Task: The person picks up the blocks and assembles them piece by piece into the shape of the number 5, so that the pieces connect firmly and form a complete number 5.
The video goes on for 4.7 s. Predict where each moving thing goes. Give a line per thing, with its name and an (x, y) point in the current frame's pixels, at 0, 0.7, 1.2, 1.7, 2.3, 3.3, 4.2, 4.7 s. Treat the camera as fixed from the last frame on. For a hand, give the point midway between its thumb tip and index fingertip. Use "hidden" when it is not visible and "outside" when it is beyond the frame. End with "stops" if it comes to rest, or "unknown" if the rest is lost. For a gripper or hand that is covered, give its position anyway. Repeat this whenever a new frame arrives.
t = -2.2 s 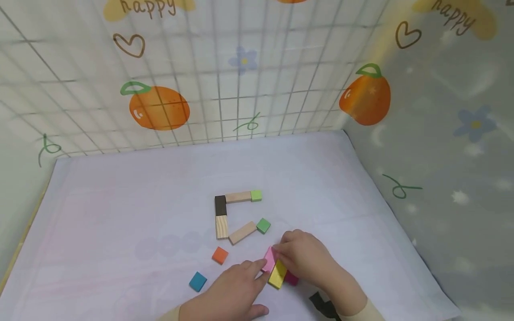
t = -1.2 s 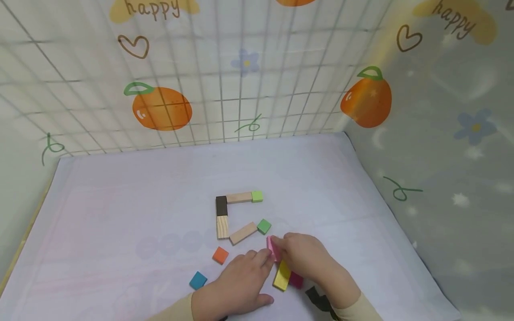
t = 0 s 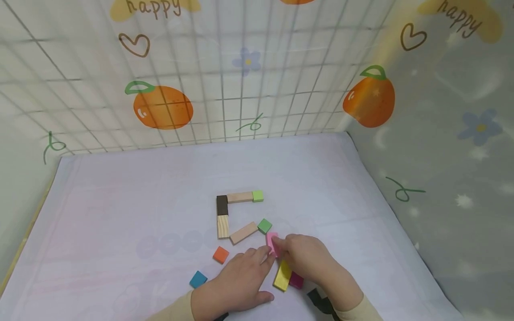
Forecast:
magenta rectangular block: (297, 280) (297, 280) (297, 280) (297, 280) (297, 280) (297, 280) (266, 306) (255, 296)
left hand: (291, 273) (293, 278) (299, 309) (286, 309) (286, 303) (291, 306) outside (266, 296)
right hand: (290, 244) (292, 245) (305, 262) (299, 266) (298, 264) (301, 259) (302, 268) (294, 229)

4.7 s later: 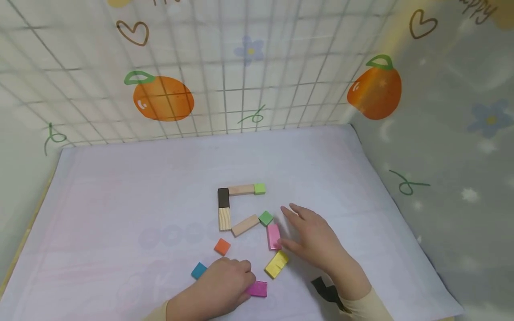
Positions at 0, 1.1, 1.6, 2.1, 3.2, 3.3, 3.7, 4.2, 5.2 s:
orange square block: (222, 246) (222, 246) (222, 246) (222, 246) (231, 254) (236, 261) (240, 273) (239, 278) (238, 277)
left hand: (267, 288) (271, 280) (272, 281) (273, 281) (248, 253) (253, 258) (256, 268) (254, 273) (215, 269)

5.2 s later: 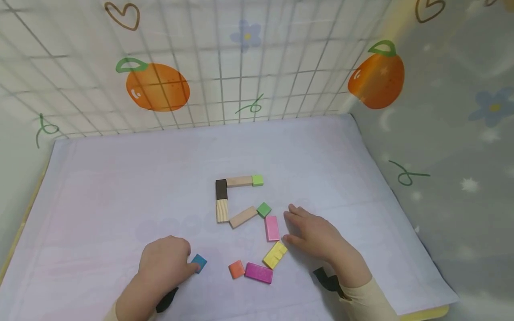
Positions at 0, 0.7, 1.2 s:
blue square block: (198, 263) (217, 254) (224, 254)
left hand: (213, 262) (236, 245) (238, 248)

